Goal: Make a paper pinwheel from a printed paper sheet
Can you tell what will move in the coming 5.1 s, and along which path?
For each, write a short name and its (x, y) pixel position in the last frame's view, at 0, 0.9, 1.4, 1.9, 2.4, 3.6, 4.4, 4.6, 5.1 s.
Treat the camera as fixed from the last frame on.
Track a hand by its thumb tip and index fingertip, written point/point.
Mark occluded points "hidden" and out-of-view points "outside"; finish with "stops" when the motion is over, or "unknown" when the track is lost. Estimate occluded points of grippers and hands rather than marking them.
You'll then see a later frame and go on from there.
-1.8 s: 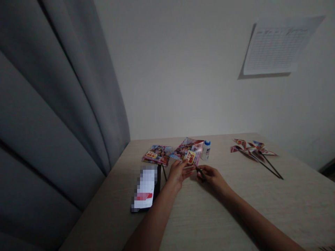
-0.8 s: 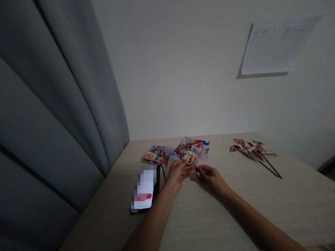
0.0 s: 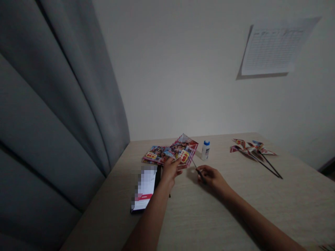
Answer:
colorful printed paper square: (182, 150) (190, 161) (192, 159) (196, 153) (195, 153) (195, 155) (194, 154) (195, 154) (185, 152)
black-handled scissors: (197, 169) (208, 160) (209, 160) (212, 159) (208, 162) stops
left hand: (183, 158)/(180, 159) (187, 168)/(185, 166) (183, 162)/(181, 163) (191, 168)/(188, 167) (188, 162)/(185, 160) (192, 164)/(191, 163) (197, 168)/(196, 165) (196, 167)/(195, 165) (191, 163)/(188, 162)
right hand: (197, 175)/(197, 172) (211, 167)/(209, 160) (209, 167)/(210, 160) (210, 165)/(212, 159) (206, 168)/(208, 161) (204, 167)/(207, 162) (204, 166)/(207, 161) (204, 166)/(207, 161) (204, 167)/(205, 162)

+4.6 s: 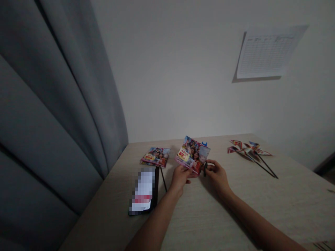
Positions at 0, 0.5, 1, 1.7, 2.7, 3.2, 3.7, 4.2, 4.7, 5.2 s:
colorful printed paper square: (193, 155) (184, 153) (176, 149) stops
black-handled scissors: (205, 164) (204, 164) (200, 169) (196, 174) stops
left hand: (195, 168)/(193, 166) (189, 164)/(187, 163) (182, 160)/(179, 160) stops
right hand: (202, 167)/(206, 162) (203, 168)/(203, 163) (199, 173)/(198, 171) (197, 180)/(195, 180) (196, 179)/(195, 179) stops

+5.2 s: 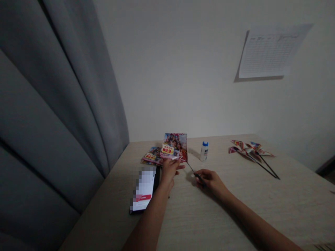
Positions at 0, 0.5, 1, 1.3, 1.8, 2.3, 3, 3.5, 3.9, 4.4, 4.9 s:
colorful printed paper square: (175, 147) (175, 147) (175, 147) (176, 147) (177, 148) (177, 148) (179, 148) (179, 148) stops

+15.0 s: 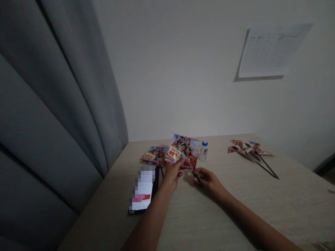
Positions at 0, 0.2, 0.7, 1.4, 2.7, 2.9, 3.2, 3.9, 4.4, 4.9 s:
colorful printed paper square: (184, 151) (180, 150) (182, 152) (191, 165) (189, 159) (191, 159) (191, 158) (188, 155) (187, 154) (184, 153)
black-handled scissors: (194, 172) (194, 173) (208, 166) (211, 159) (206, 164) (207, 163) (206, 162) (204, 164) stops
left hand: (186, 159)/(181, 156) (184, 157)/(179, 155) (183, 159)/(179, 158) (190, 171)/(187, 168) (180, 160)/(176, 161) (182, 163)/(176, 163) (196, 171)/(195, 174) (192, 166)/(189, 165) (189, 166)/(187, 165) (183, 163)/(181, 164)
right hand: (193, 179)/(193, 175) (195, 181)/(194, 177) (206, 169)/(205, 164) (209, 163)/(211, 157) (204, 168)/(205, 162) (204, 166)/(206, 161) (204, 166)/(206, 160) (201, 169)/(203, 162) stops

